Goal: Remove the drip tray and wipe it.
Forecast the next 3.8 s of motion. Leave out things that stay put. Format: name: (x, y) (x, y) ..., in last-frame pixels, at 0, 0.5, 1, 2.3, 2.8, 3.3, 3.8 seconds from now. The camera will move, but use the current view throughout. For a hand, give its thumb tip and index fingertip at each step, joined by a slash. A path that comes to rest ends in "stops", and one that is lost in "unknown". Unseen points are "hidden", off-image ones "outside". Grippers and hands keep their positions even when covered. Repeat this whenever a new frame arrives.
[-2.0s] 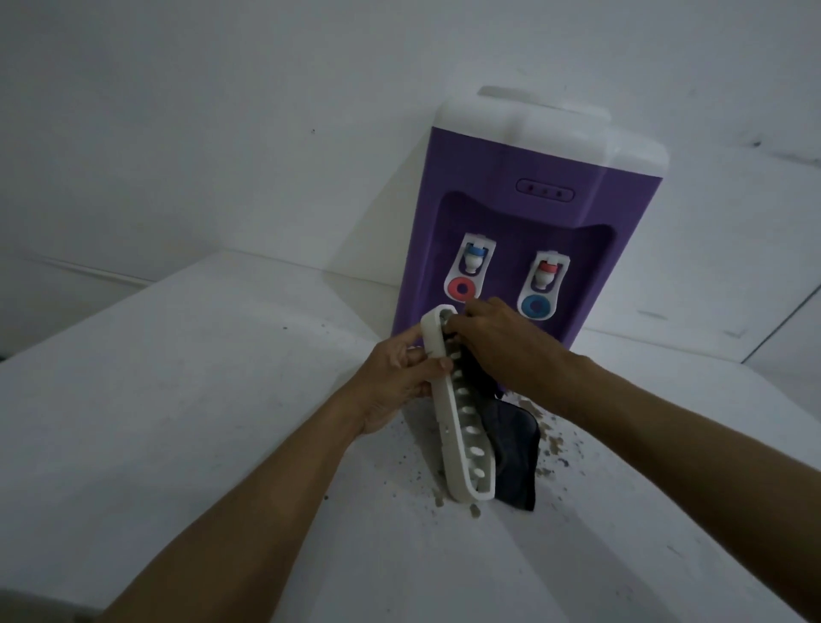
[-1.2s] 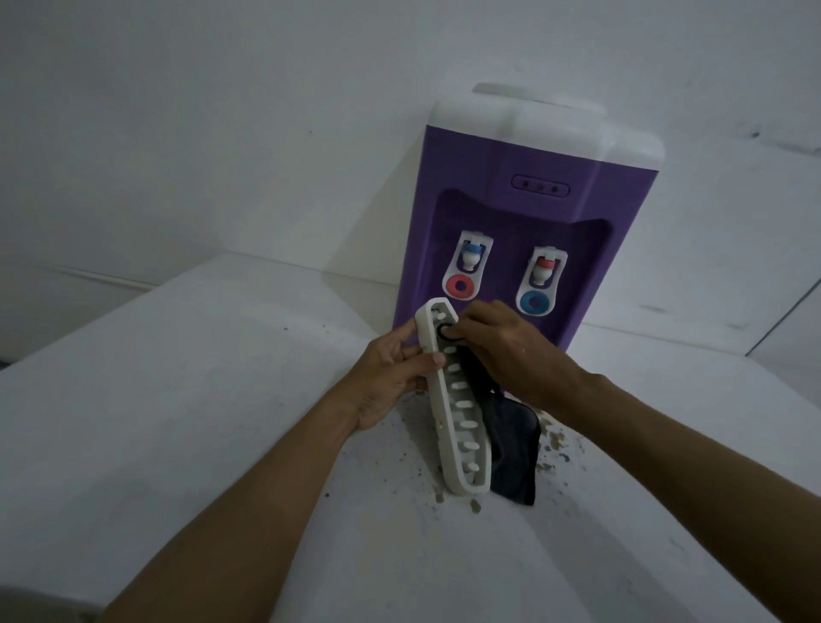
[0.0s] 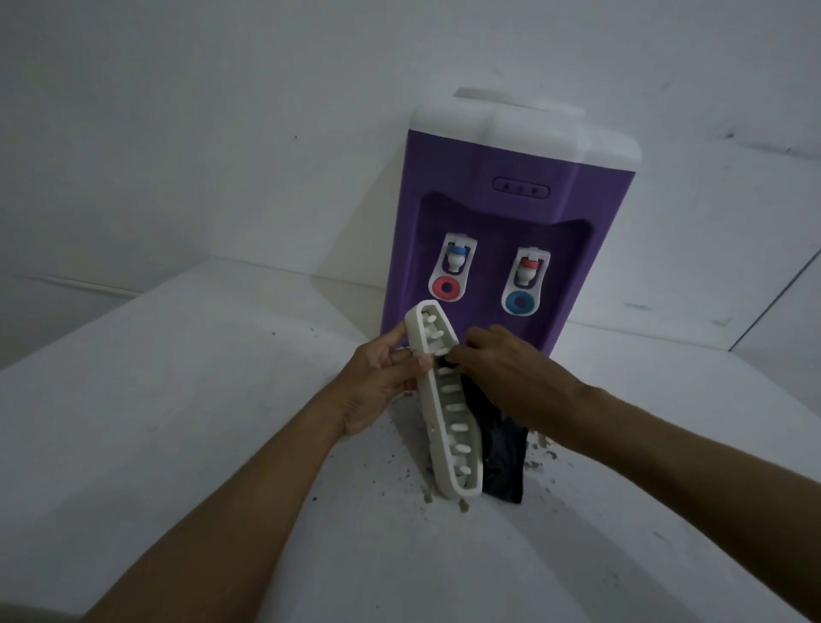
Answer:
right hand: (454, 376)/(439, 350) (449, 397)/(421, 364) (460, 386)/(443, 372) (474, 481)/(450, 452) (463, 465)/(451, 430) (483, 495)/(456, 468) (487, 499)/(466, 471)

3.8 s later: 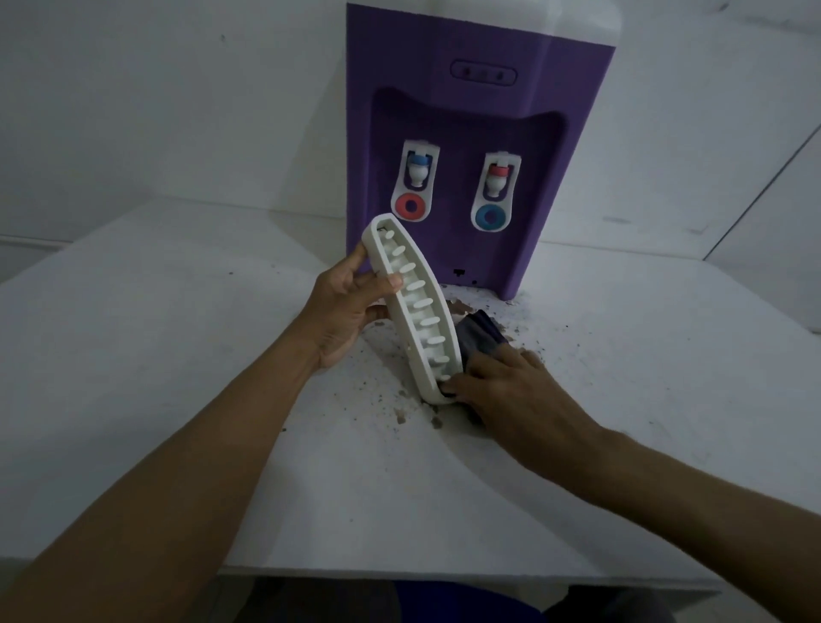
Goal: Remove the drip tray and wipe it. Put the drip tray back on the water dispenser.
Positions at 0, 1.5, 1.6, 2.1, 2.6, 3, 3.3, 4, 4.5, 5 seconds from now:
white plastic drip tray: (414, 308) (407, 315) (409, 314) (442, 310) (478, 316) (470, 309) (474, 328) (465, 305) (446, 294) (445, 279)
dark cleaning cloth: (478, 347) (481, 363) (482, 363) (545, 326) (592, 321) (604, 322) stops
left hand: (403, 281)/(396, 240) (388, 281)/(391, 248) (390, 281)/(392, 247) (420, 281)/(419, 263) (453, 292)/(443, 281) (451, 290)/(436, 280) (455, 291)/(456, 283) (448, 356)/(430, 305) (401, 311)/(401, 269) (387, 284)/(397, 281)
right hand: (460, 415)/(438, 391) (467, 339)/(493, 312) (465, 341)/(477, 332) (556, 297)/(561, 290) (593, 297)/(624, 297) (523, 324)/(525, 304) (501, 296)/(494, 272) (484, 297)/(520, 276) (479, 310)/(502, 284) (482, 296)/(491, 271)

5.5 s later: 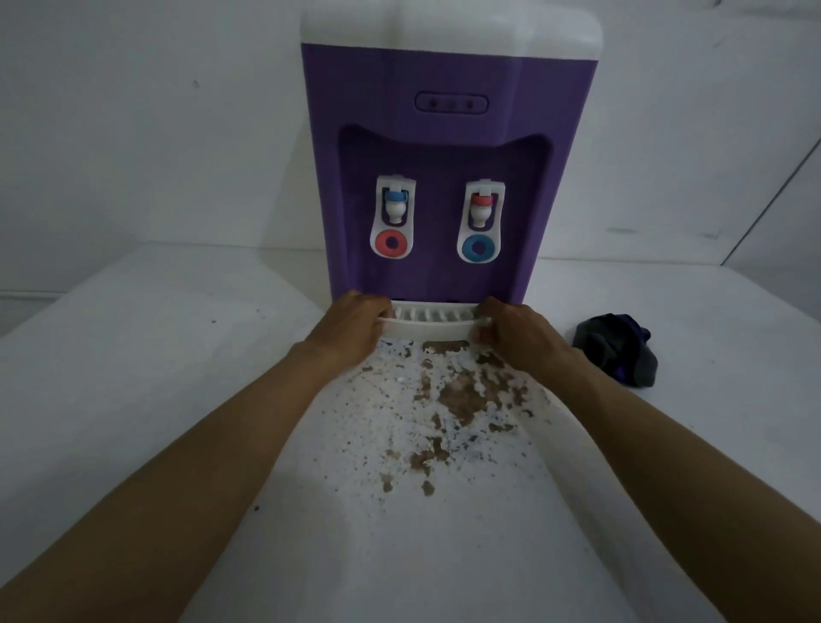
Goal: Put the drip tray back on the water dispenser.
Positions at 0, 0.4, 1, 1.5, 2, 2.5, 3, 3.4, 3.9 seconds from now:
dark cleaning cloth: (616, 348) (616, 348) (609, 348) (619, 344) (574, 333) (580, 316) (636, 298) (642, 283) (613, 292)
left hand: (379, 319)/(386, 319) (428, 321)/(424, 314) (615, 348)/(596, 306) (625, 280)/(641, 284) (586, 266)/(607, 265) (586, 246)/(602, 238) (610, 244)/(612, 228) (609, 240)/(606, 236) (575, 245)/(571, 239)
right hand: (476, 329)/(479, 311) (509, 327)/(521, 295) (629, 323)/(618, 323) (638, 329)/(653, 329) (636, 311)/(622, 344) (629, 305)/(618, 305) (703, 269)/(704, 249) (718, 266)/(744, 239) (660, 259)/(676, 233)

